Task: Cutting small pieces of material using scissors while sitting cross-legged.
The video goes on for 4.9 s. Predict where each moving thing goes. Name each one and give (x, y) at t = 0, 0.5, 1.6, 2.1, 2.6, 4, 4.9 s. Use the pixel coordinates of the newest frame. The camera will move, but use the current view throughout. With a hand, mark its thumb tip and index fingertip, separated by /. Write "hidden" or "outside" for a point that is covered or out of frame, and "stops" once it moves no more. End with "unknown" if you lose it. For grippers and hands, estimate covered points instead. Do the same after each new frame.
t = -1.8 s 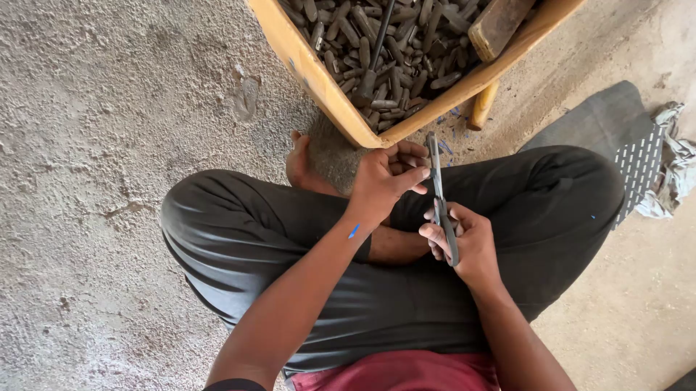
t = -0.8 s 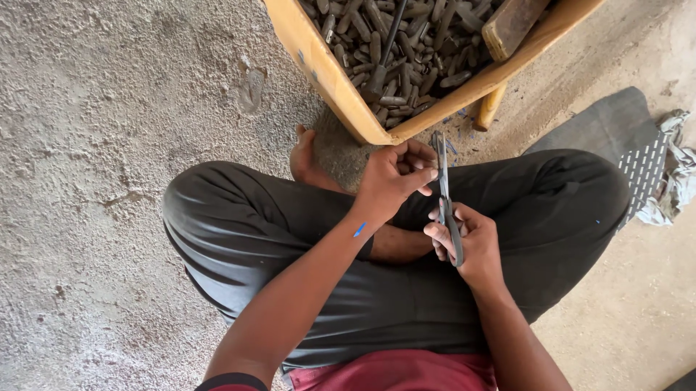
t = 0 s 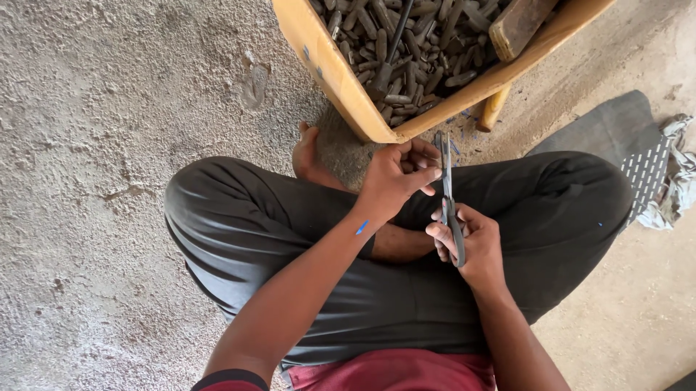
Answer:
grey-handled scissors: (449, 201) (452, 201) (498, 201) (459, 203) (452, 202) stops
small dark rubber piece: (438, 168) (441, 163) (459, 209) (451, 183) (445, 168) (447, 171) (448, 174)
left hand: (438, 174)/(436, 158) (438, 175)/(435, 157) (453, 207)/(452, 210) (446, 181)/(444, 187) (441, 169)/(442, 171) stops
right hand: (429, 225)/(435, 219) (428, 227)/(436, 225) (463, 207)/(475, 195) (435, 224)/(440, 213) (431, 223)/(436, 218) stops

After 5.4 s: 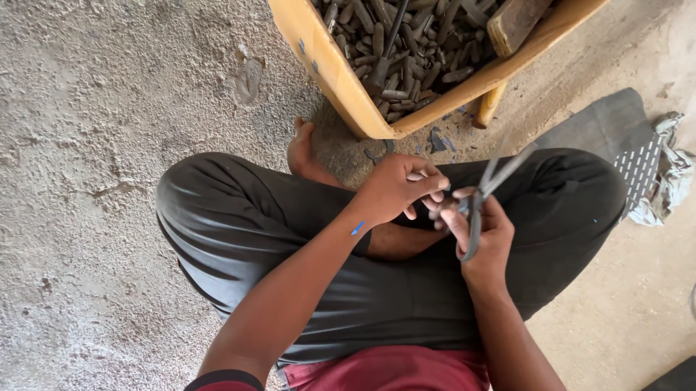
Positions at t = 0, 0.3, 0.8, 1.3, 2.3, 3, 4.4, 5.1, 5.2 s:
grey-handled scissors: (480, 195) (489, 197) (487, 198) (475, 198) (451, 200) (444, 202) (447, 200) (496, 198) (493, 197)
small dark rubber piece: (448, 188) (447, 205) (448, 206) (449, 187) (445, 176) (437, 178) (443, 178) (443, 200) (444, 207)
left hand: (444, 181)/(444, 186) (446, 199)/(441, 206) (450, 199)/(440, 210) (442, 186)/(442, 189) (441, 176)/(440, 180) (434, 179)/(430, 183) (438, 176)/(438, 179) (438, 196)/(436, 202) (439, 203)/(437, 210)
right hand: (445, 211)/(455, 196) (452, 208)/(467, 194) (450, 209)/(466, 193) (449, 212)/(453, 202) (427, 221)/(434, 213) (422, 225)/(428, 216) (427, 222)/(432, 214) (458, 206)/(473, 192) (453, 208)/(469, 193)

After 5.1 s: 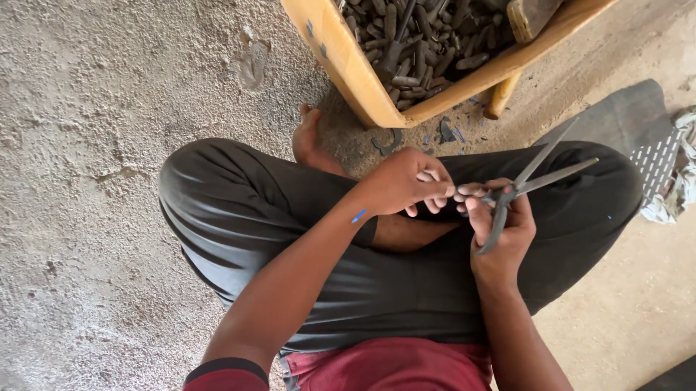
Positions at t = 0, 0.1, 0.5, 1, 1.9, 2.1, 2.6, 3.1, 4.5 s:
grey-handled scissors: (510, 192) (507, 191) (500, 191) (509, 189) (458, 189) (458, 189) (469, 186) (499, 188) (455, 192)
small dark rubber piece: (455, 193) (456, 201) (458, 205) (459, 201) (455, 163) (456, 164) (457, 169) (455, 196) (450, 160)
left hand: (450, 188)/(447, 195) (450, 196)/(448, 203) (454, 201)/(451, 206) (457, 198)/(453, 202) (452, 163)/(450, 164) (453, 164)/(451, 165) (454, 167)/(452, 169) (450, 194)/(447, 197) (446, 161)/(442, 164)
right hand: (470, 199)/(486, 185) (465, 201)/(482, 186) (462, 201)/(478, 187) (470, 197)/(481, 188) (431, 212)/(439, 203) (432, 213)/(440, 203) (439, 208)/(445, 203) (459, 198)/(477, 184) (433, 215)/(438, 203)

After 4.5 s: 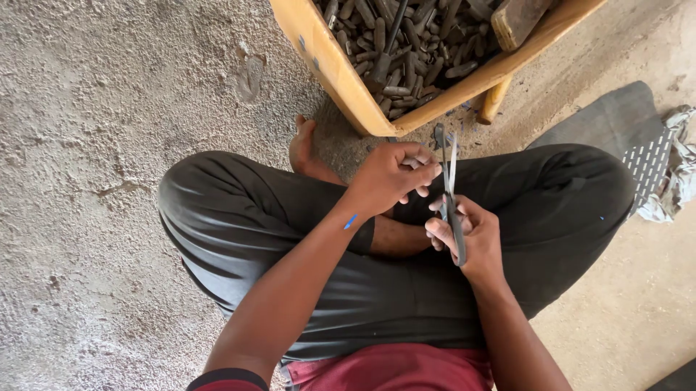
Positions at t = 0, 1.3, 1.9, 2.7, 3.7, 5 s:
grey-handled scissors: (449, 198) (454, 195) (448, 194) (447, 196) (461, 192) (656, 168)
left hand: (437, 169)/(435, 171) (439, 170)/(438, 172) (438, 173)/(438, 174) (440, 169)/(436, 175) (442, 173)/(438, 176) (456, 144)/(463, 141)
right hand: (428, 221)/(433, 210) (431, 218)/(436, 208) (425, 219)/(432, 209) (424, 222)/(432, 210) (430, 214)/(442, 205) (666, 187)/(607, 149)

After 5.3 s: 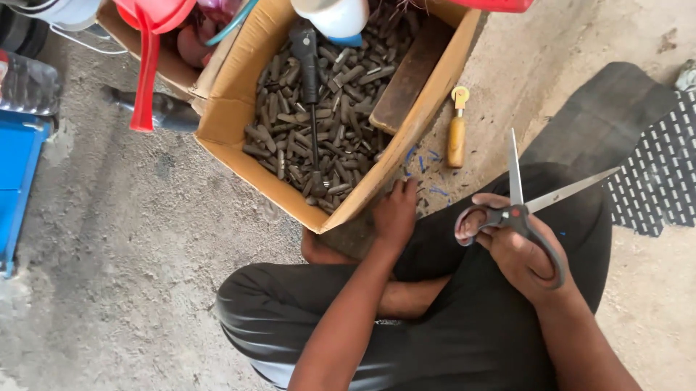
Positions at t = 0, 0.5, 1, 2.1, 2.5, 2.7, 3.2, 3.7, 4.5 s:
grey-handled scissors: (517, 214) (521, 229) (416, 326) (482, 298) (460, 281) (450, 276) (445, 271) (455, 272) (443, 272)
small blue-grey rubber piece: hidden hidden (411, 221) (401, 256) stops
left hand: (408, 195)/(411, 185) (407, 212)/(411, 205) (406, 223)/(403, 218) (391, 259)/(402, 253) (396, 256)/(404, 257) (397, 256)/(402, 258) (394, 253)/(399, 256) stops
right hand: (514, 237)/(478, 200) (513, 250)/(483, 211) (436, 354)/(436, 337) (464, 325)/(483, 311) (448, 310)/(460, 296) (438, 307)/(453, 292) (433, 304)/(450, 287) (441, 304)/(456, 289) (431, 302)/(443, 286)

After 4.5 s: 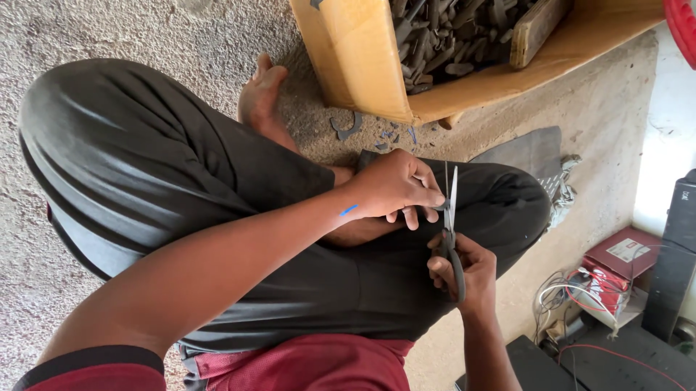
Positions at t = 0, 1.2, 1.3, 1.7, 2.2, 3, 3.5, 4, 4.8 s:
grey-handled scissors: (450, 236) (449, 240) (451, 239) (454, 236) (453, 236) (465, 240) (461, 233) (459, 230) (465, 244)
small blue-grey rubber piece: (444, 205) (447, 203) (447, 204) (449, 203) (451, 205) (462, 195) (467, 195) (468, 202) (467, 208)
left hand: (442, 200)/(436, 204) (444, 198)/(438, 203) (446, 198)/(440, 203) (448, 198)/(441, 201) (450, 200)/(442, 203) (452, 195)/(449, 191) (459, 196)/(453, 193) (461, 204)/(450, 202) (458, 208)/(448, 207)
right hand: (427, 258)/(431, 245) (423, 260)/(432, 248) (424, 262)/(433, 247) (430, 261)/(436, 245) (429, 260)/(435, 245) (438, 259)/(443, 247) (428, 250)/(440, 239) (425, 248)/(438, 236) (440, 271)/(438, 240)

